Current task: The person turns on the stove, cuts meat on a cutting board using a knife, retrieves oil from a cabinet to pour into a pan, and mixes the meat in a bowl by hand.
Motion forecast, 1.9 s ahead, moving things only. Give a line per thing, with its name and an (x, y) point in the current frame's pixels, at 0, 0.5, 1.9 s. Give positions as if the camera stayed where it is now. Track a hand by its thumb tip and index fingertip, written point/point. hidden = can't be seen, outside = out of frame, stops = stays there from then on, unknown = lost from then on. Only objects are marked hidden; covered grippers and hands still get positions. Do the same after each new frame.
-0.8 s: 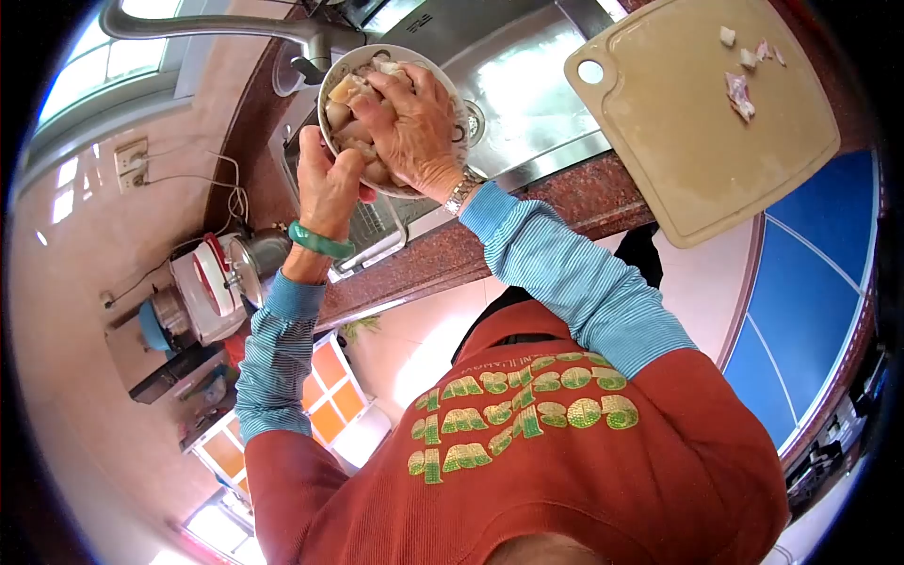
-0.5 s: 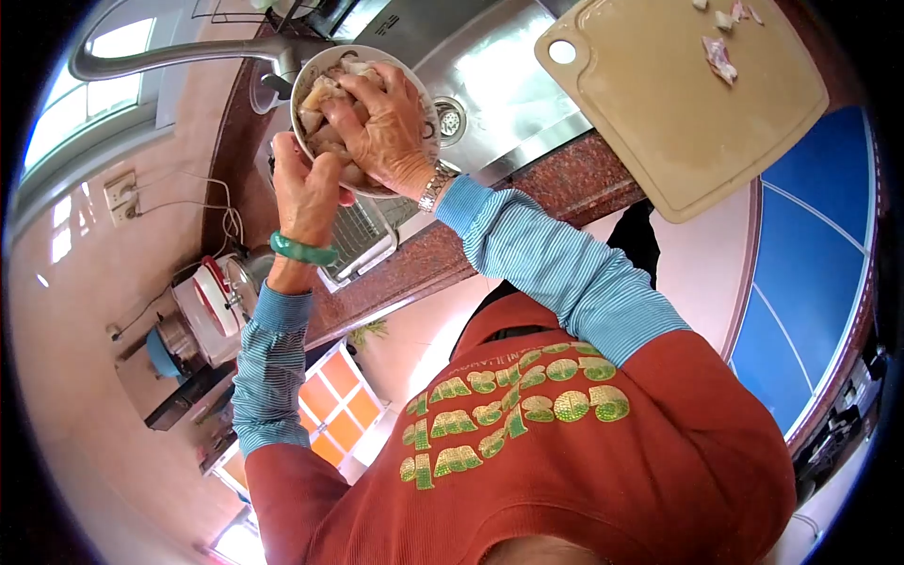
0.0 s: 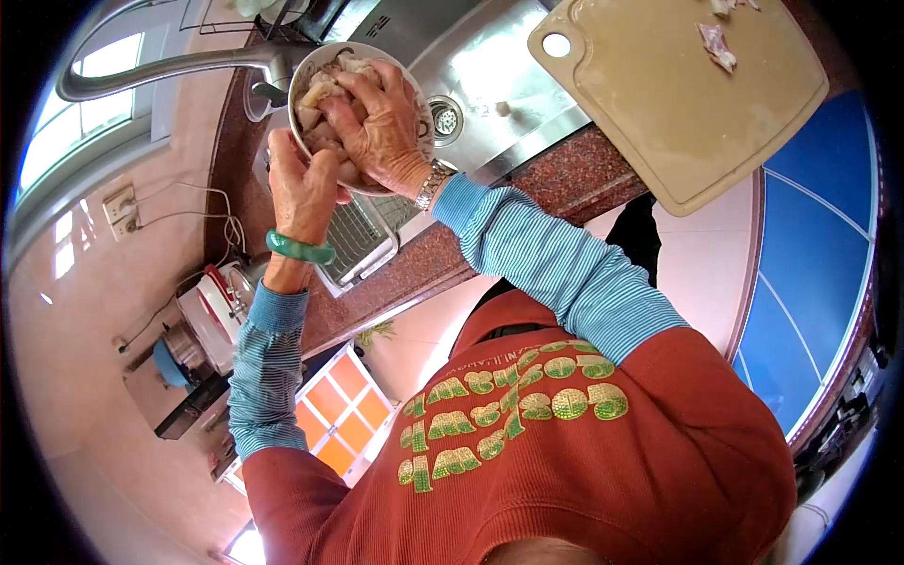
white bowl of meat pieces: (360, 119) (369, 131) (374, 195)
left hand: (325, 151)/(313, 144) (337, 164)/(325, 151) (360, 269)/(347, 232)
right hand: (328, 109)/(337, 77) (336, 125)/(342, 91) (499, 78)/(505, 66)

